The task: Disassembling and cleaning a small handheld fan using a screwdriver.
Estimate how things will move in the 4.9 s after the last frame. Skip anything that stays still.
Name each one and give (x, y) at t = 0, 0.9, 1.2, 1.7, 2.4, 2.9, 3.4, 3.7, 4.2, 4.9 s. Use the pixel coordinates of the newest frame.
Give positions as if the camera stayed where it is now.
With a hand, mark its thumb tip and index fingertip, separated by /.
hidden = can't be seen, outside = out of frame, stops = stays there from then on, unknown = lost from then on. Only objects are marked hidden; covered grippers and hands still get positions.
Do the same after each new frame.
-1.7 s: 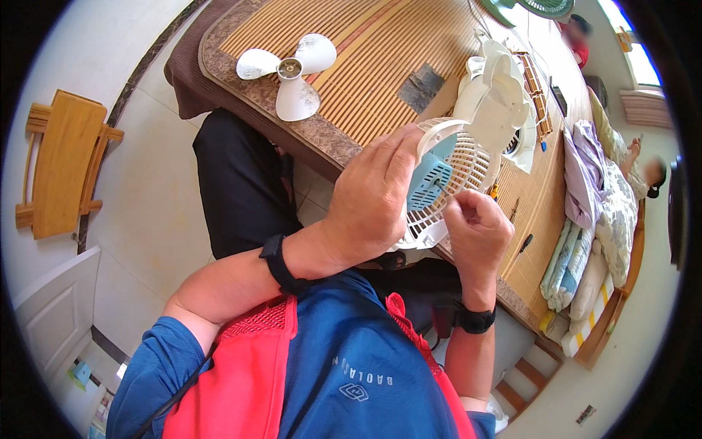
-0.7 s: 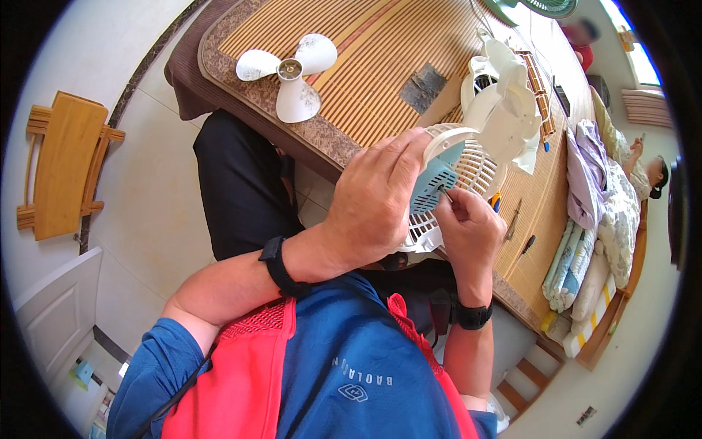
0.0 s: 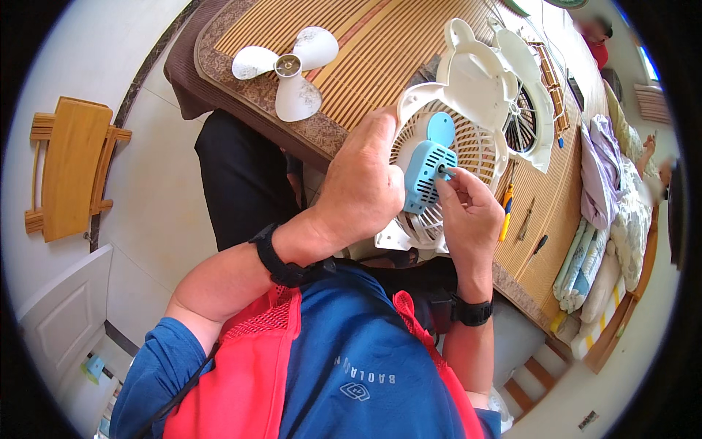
white fan housing with blue motor: (444, 156) (437, 148) (434, 151) (437, 148) (432, 147) stops
left hand: (385, 160)/(406, 115) (385, 165)/(398, 126) (383, 163)/(394, 117) (374, 163)/(389, 118) (369, 160)/(381, 124) (369, 162)/(381, 122) (371, 161)/(382, 122) (365, 156)/(379, 114) (366, 159)/(382, 125) (366, 152)/(352, 90)
right hand: (443, 182)/(451, 171) (448, 179)/(455, 177) (472, 183)/(471, 182) (443, 174)/(450, 164) (436, 178)/(447, 165) (497, 176)/(500, 180) (434, 177)/(443, 158) (481, 168)/(486, 171) (537, 240)/(531, 241) (496, 239)/(499, 230)

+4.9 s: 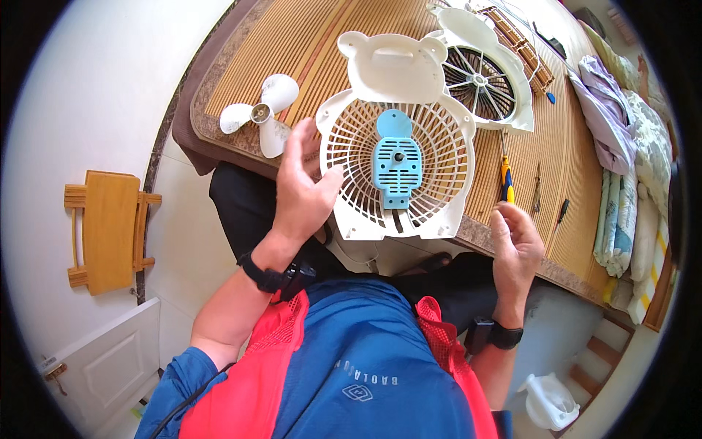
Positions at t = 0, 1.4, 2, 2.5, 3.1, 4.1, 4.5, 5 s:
white fan housing with blue motor: (396, 146) (361, 166) (358, 159) (388, 156) (394, 168) stops
small black screwdriver: (563, 212) (563, 212) (563, 212) (544, 201) (489, 175) (475, 169) (465, 161) (451, 167)
left hand: (338, 166)/(313, 117) (365, 196)/(390, 157) (346, 189)/(392, 142) (409, 186)/(415, 140) (398, 196)/(418, 149) (391, 201)/(426, 149) (389, 190)/(405, 157) (394, 189)/(407, 158)
right hand: (496, 215)/(499, 205) (544, 205)/(543, 211) (548, 220)/(553, 218) (562, 200)/(565, 198) (491, 180)/(501, 161) (467, 167)/(484, 167) (451, 162)/(476, 173) (459, 163)/(466, 163)

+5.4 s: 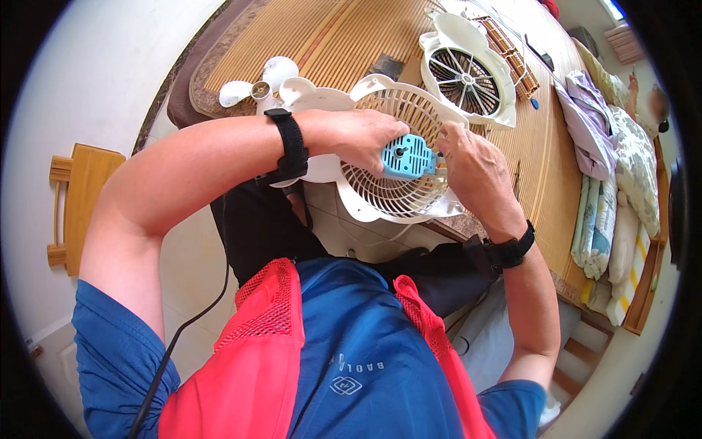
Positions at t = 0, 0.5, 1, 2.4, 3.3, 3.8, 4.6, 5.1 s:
small black screwdriver: (441, 154) (439, 154) (440, 154) (449, 150) (454, 153) (469, 168) (459, 168) (454, 165)
left hand: (383, 173)/(398, 143) (386, 172)/(402, 144) (384, 171)/(399, 142) (292, 162)/(296, 123) (277, 164)/(284, 130) (277, 164)/(282, 132) (285, 162)/(288, 127) (286, 161)/(289, 126)
right hand: (442, 147)/(448, 140) (441, 140)/(446, 136) (447, 148)/(446, 143) (451, 145)/(454, 135) (451, 154)/(454, 139) (463, 166)/(467, 154) (455, 163)/(460, 156) (448, 163)/(459, 160)

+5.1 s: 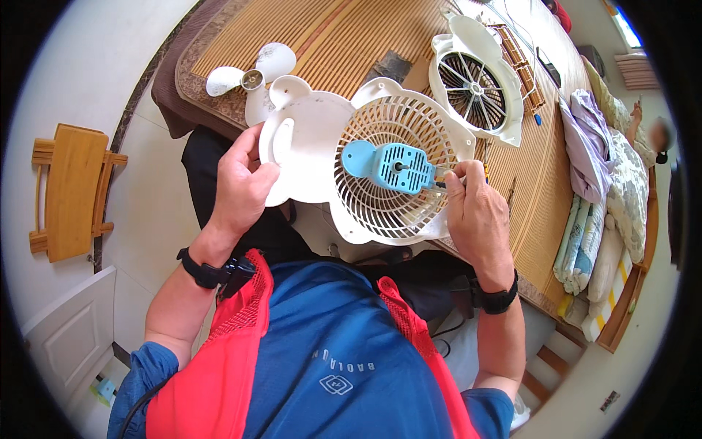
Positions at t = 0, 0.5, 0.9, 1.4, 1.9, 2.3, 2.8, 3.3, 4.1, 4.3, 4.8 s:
white fan housing with blue motor: (373, 161) (374, 163) (374, 163) (372, 161) (372, 163) (358, 166) (369, 166) (369, 161) (359, 160) stops
small black screwdriver: (453, 183) (448, 180) (446, 181) (450, 175) (478, 185) (479, 209) (469, 208) (390, 180) (373, 160) (365, 158) (369, 153)
left hand: (274, 163)/(280, 123) (282, 163)/(288, 122) (286, 160)/(292, 119) (282, 160)/(293, 121) (267, 167)/(278, 126) (262, 170)/(268, 128) (264, 172)/(271, 129) (282, 177)/(285, 128) (301, 176)/(298, 128) (303, 174)/(301, 127) (304, 167)/(304, 123)
right hand: (447, 179)/(458, 178) (441, 178)/(463, 193) (441, 185)/(452, 182) (445, 178)/(453, 169) (469, 183)/(475, 179) (471, 203)/(480, 201) (457, 203)/(469, 196) (385, 187)/(394, 170) (368, 167)/(384, 159) (366, 165)/(375, 151) (371, 152)/(374, 135)

